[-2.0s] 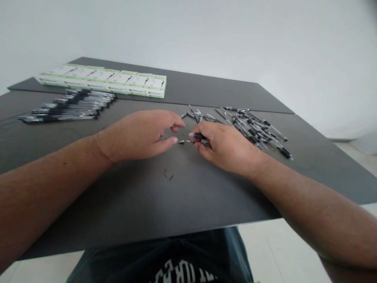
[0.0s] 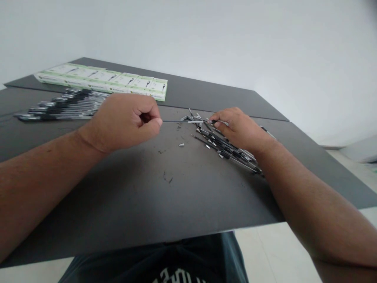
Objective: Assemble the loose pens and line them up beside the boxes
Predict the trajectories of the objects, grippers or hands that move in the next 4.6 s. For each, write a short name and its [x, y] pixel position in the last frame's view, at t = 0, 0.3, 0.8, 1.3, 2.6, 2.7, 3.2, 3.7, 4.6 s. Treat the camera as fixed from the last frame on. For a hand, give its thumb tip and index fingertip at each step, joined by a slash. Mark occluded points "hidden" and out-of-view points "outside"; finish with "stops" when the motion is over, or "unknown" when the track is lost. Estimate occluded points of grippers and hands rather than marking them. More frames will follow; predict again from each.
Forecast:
clear pen barrel with black grip: [214, 122] [214, 123] [213, 125] [212, 126] [211, 126] [211, 127] [211, 126] [211, 127] [204, 132]
thin pen ink refill: [182, 121] [185, 126] [186, 126] [186, 127] [185, 127] [185, 127] [185, 126] [185, 126] [186, 132]
left hand: [157, 120]/[152, 124] [161, 126]/[156, 129] [161, 127]/[157, 129] [160, 127]/[158, 129] [162, 126]/[156, 129] [162, 126]/[156, 129] [161, 127]/[155, 129] [161, 127]/[156, 129] [169, 133]/[168, 134]
right hand: [215, 124]/[206, 123] [215, 124]/[205, 124] [214, 126]/[204, 125] [213, 126]/[204, 126] [213, 126]/[204, 127] [213, 126]/[204, 127] [213, 127]/[203, 127] [213, 126]/[204, 127] [205, 133]/[197, 132]

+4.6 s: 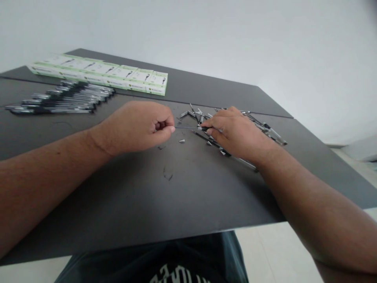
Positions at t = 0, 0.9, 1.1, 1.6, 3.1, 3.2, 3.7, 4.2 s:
clear pen barrel with black grip: [205, 129] [192, 140] [195, 141] [192, 139] stops
left hand: [168, 129]/[167, 131] [177, 140]/[175, 143] stops
right hand: [207, 129]/[198, 129] [197, 142]/[191, 141] [199, 145]/[193, 140] [197, 142]/[191, 142] stops

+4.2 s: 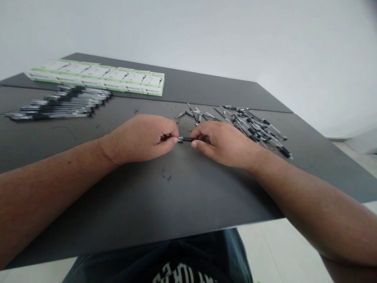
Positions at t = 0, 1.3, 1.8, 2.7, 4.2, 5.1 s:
left hand: [174, 140]/[171, 142] [174, 141]/[171, 144] [174, 139]/[174, 140] [174, 135]/[173, 133] [174, 140]/[172, 142] [174, 141]/[172, 144]

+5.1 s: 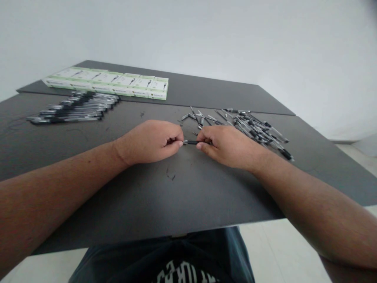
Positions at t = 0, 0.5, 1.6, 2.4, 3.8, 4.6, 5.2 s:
right hand: [198, 145]/[197, 145] [198, 144]/[196, 146] [197, 147]/[196, 144] [197, 147]/[197, 146] [196, 147]/[195, 150] [196, 151]/[193, 155] [194, 151]/[193, 154]

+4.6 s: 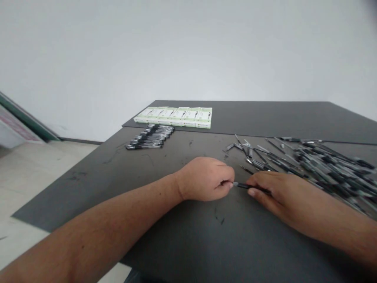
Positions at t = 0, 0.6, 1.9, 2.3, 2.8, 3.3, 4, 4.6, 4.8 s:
left hand: [228, 184]/[225, 186] [225, 180]/[223, 186] stops
right hand: [247, 189]/[242, 192] [246, 190]/[243, 191] [250, 188]/[247, 184] [252, 188]/[251, 184] [250, 185]/[248, 181] [248, 183]/[246, 184] [246, 184]/[245, 185] [246, 186]/[242, 181] [246, 183]/[245, 188]

